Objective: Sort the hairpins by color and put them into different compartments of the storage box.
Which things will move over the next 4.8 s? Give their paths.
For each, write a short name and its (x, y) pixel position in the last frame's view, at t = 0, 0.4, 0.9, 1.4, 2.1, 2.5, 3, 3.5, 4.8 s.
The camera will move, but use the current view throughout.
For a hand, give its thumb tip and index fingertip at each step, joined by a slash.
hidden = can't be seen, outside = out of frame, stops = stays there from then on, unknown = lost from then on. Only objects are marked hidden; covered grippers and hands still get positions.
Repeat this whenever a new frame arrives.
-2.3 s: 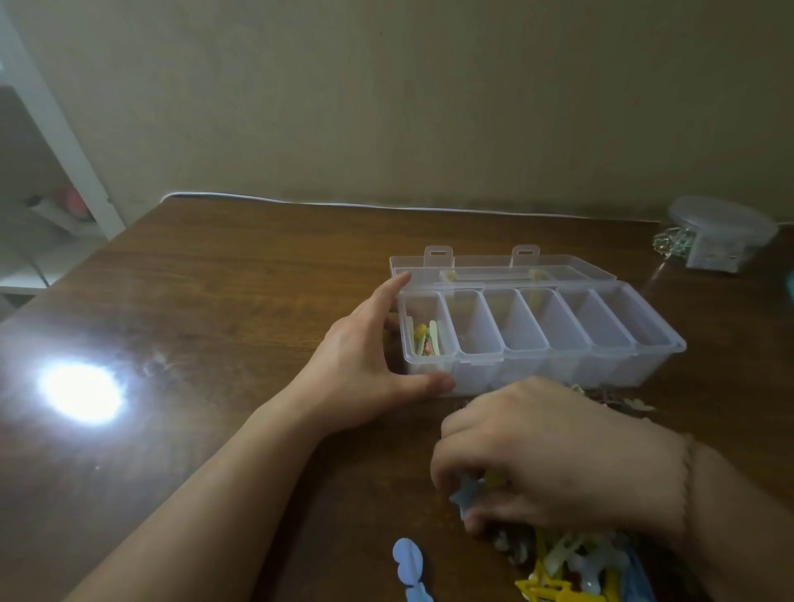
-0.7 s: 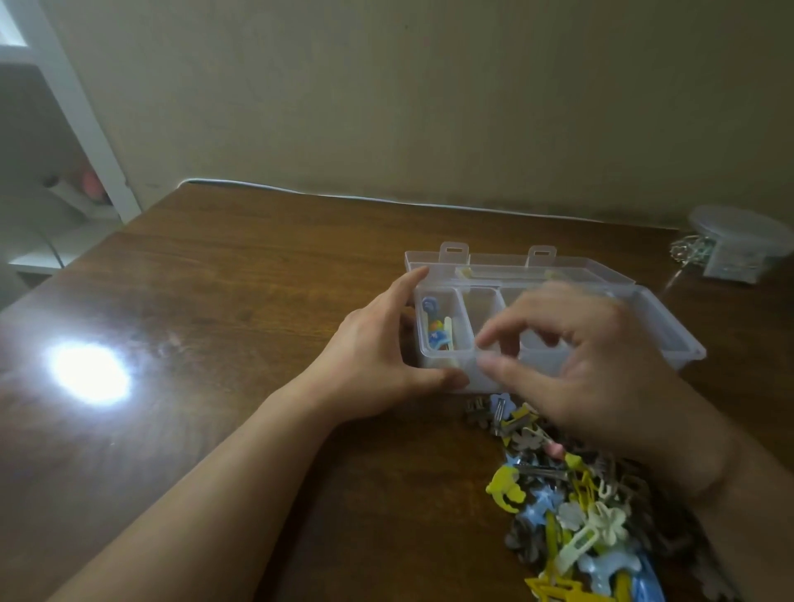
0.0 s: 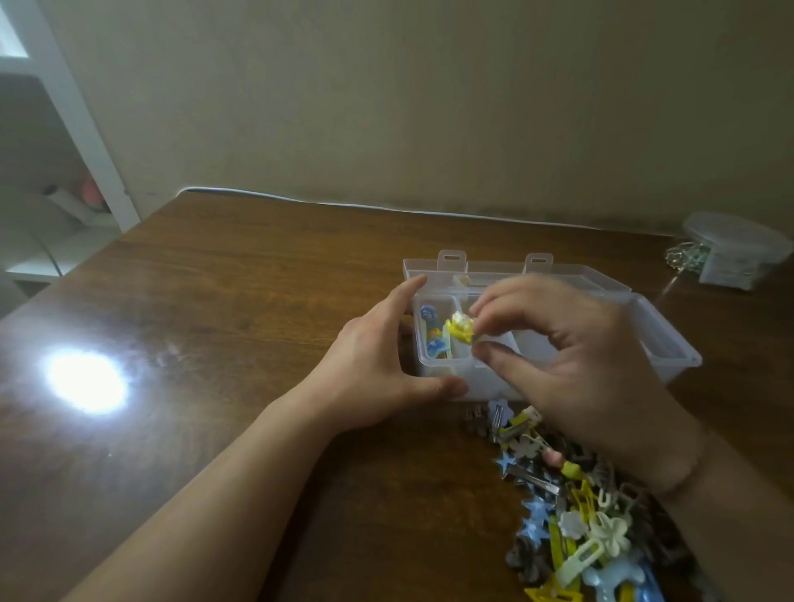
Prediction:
yellow and white cartoon hair clip: (460, 326) (440, 349) stops
metal clip with small blue star: (526, 475) (526, 475) (535, 452) (441, 338) stops
small yellow star hair clip: (519, 423) (519, 423) (519, 423) (519, 423) (509, 437) (508, 318) (477, 344) stops
right hand: (473, 355)/(468, 337) (501, 432)/(485, 418) (499, 472)/(499, 449) (496, 350)/(488, 349) (470, 437)/(490, 410) (517, 329)/(501, 322) (495, 369)/(476, 345) (485, 401)/(462, 358) (502, 327)/(474, 324)

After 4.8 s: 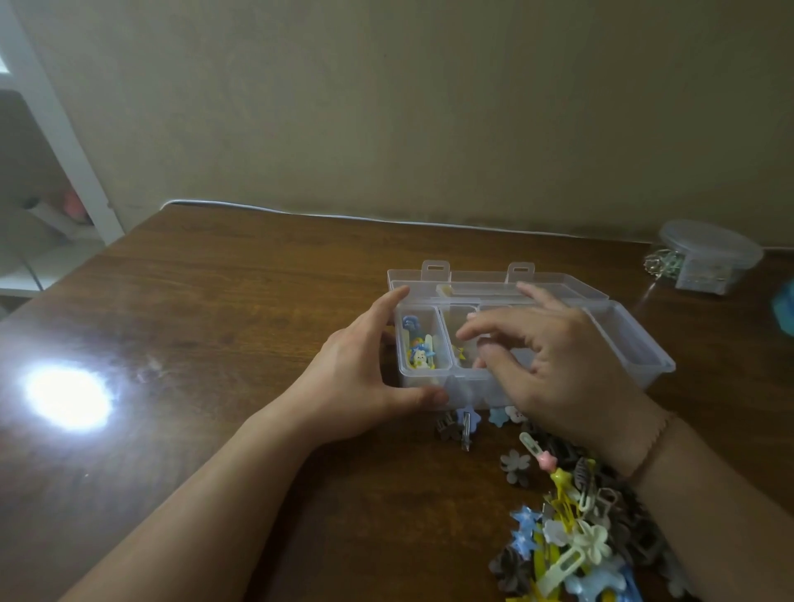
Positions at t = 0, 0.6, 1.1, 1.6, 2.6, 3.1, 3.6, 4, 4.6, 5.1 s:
metal clip with periwinkle ornament: (468, 423) (459, 412) (451, 402) (467, 363) (467, 363) (467, 363) (467, 363) (467, 363) hidden hidden
hair clip with pink star: (543, 458) (543, 458) (543, 458) (543, 458) (460, 359) (456, 363) (456, 363) (456, 363) hidden hidden
yellow open star snap clip: outside outside outside outside outside outside (501, 552) (463, 493) (458, 341) (456, 348)
pale green slotted hair clip: (560, 571) (560, 571) (560, 571) (560, 571) (560, 571) (560, 571) (536, 539) (519, 516) (511, 522) (512, 519)
brown square claw clip: hidden hidden hidden hidden hidden outside outside (480, 583) stops
right hand: (480, 337)/(454, 334) (453, 421)/(418, 408) (464, 403)/(452, 399) (502, 357)/(493, 353) (480, 357)/(471, 358) unknown

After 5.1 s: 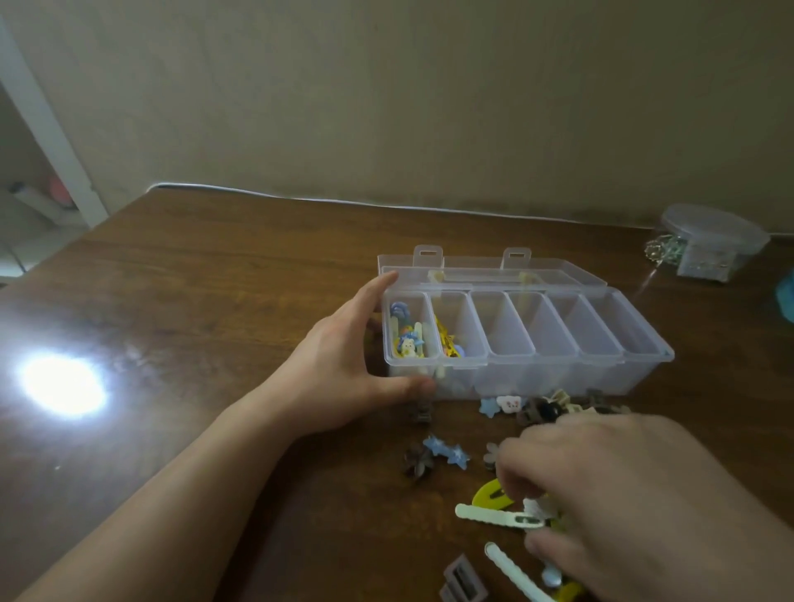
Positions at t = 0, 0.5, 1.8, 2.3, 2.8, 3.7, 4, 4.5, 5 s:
pale green slotted hair clip: (499, 516) (471, 303) (461, 339) (461, 339) hidden hidden hidden hidden hidden
yellow oval hair clip: (493, 495) (493, 495) (488, 294) (452, 333) stops
pale green wavy hair clip: (517, 573) (517, 573) (517, 573) (513, 526) (509, 484) (441, 339) stops
long yellow hair clip: (564, 542) (564, 542) (564, 542) (564, 542) (564, 542) (564, 542) (559, 496) (545, 503) (523, 378)
light blue bone hair clip: (552, 575) (552, 575) (552, 575) (552, 575) (552, 575) (586, 592) (548, 522) (536, 567) (536, 567)
right hand: (485, 511)/(486, 452) (464, 339)/(477, 343) (483, 302)/(485, 285) unknown

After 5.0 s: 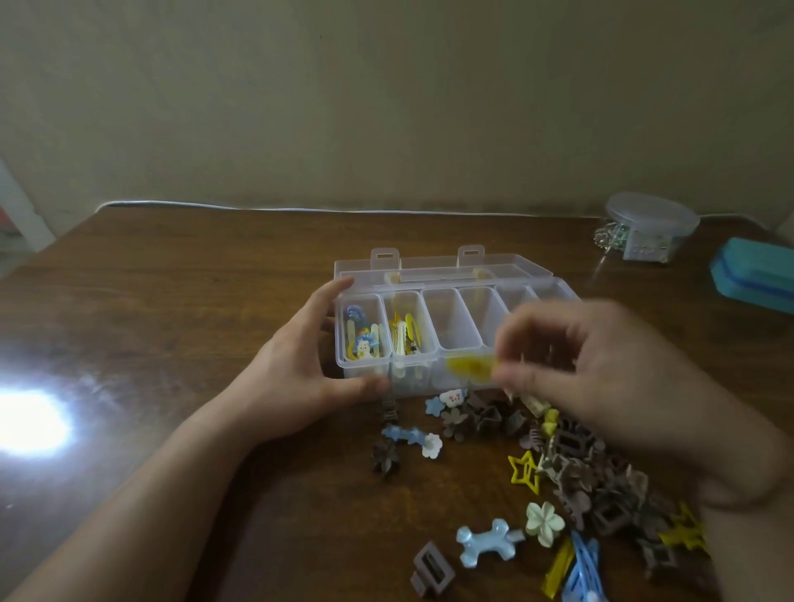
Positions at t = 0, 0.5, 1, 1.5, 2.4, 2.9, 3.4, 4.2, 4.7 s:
long yellow hair clip: (473, 366) (440, 343) (440, 343) hidden hidden hidden hidden hidden hidden
blue double star hair clip: (403, 434) (403, 434) (407, 434) (445, 326) hidden hidden hidden hidden hidden
small white flower clip: (432, 446) (432, 446) (444, 400) (456, 354) (435, 432) (435, 432) (436, 431) (463, 323) hidden
small shiny blue hair clip: hidden hidden hidden hidden (374, 565) (452, 303) hidden hidden hidden
right hand: (485, 378)/(488, 365) (453, 381)/(449, 367) (397, 453)/(394, 427) (454, 344)/(441, 327) outside (453, 316)/(448, 291) (412, 437)/(404, 391) (466, 320)/(460, 314) (432, 402)/(444, 398)

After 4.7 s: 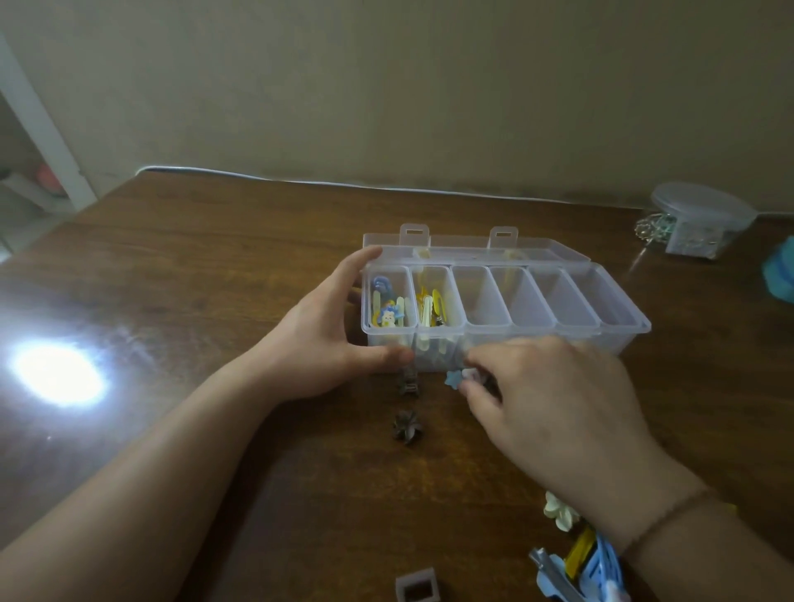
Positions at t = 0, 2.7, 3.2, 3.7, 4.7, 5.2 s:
long blue clip with white ornament: (609, 573) (609, 573) (609, 573) (544, 448) (469, 300) (469, 300)
yellow bar hair clip: (579, 554) (579, 554) (579, 554) (579, 554) (524, 363) (505, 298)

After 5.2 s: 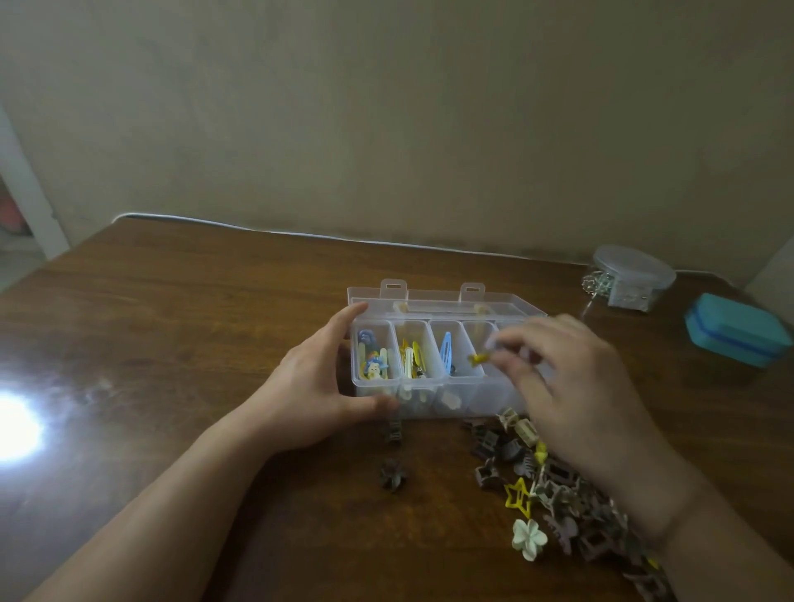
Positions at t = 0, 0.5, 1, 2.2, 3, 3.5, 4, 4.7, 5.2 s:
blue teardrop snap clip: hidden (506, 457) (483, 381) hidden hidden hidden hidden hidden hidden
yellow open star snap clip: (519, 496) (519, 496) (519, 496) (505, 455) hidden hidden hidden hidden hidden
yellow open star snap clip: (665, 542) (665, 542) (665, 542) (665, 542) (665, 542) (652, 517) (650, 488) (435, 330) (450, 361)
right hand: (489, 350)/(476, 351) (491, 445)/(480, 445) (476, 398)/(475, 380) (512, 455)/(503, 454) (672, 574)/(652, 520) (661, 548)/(653, 543) (665, 540)/(655, 520) (446, 334)/(434, 334) (529, 425)/(518, 421)

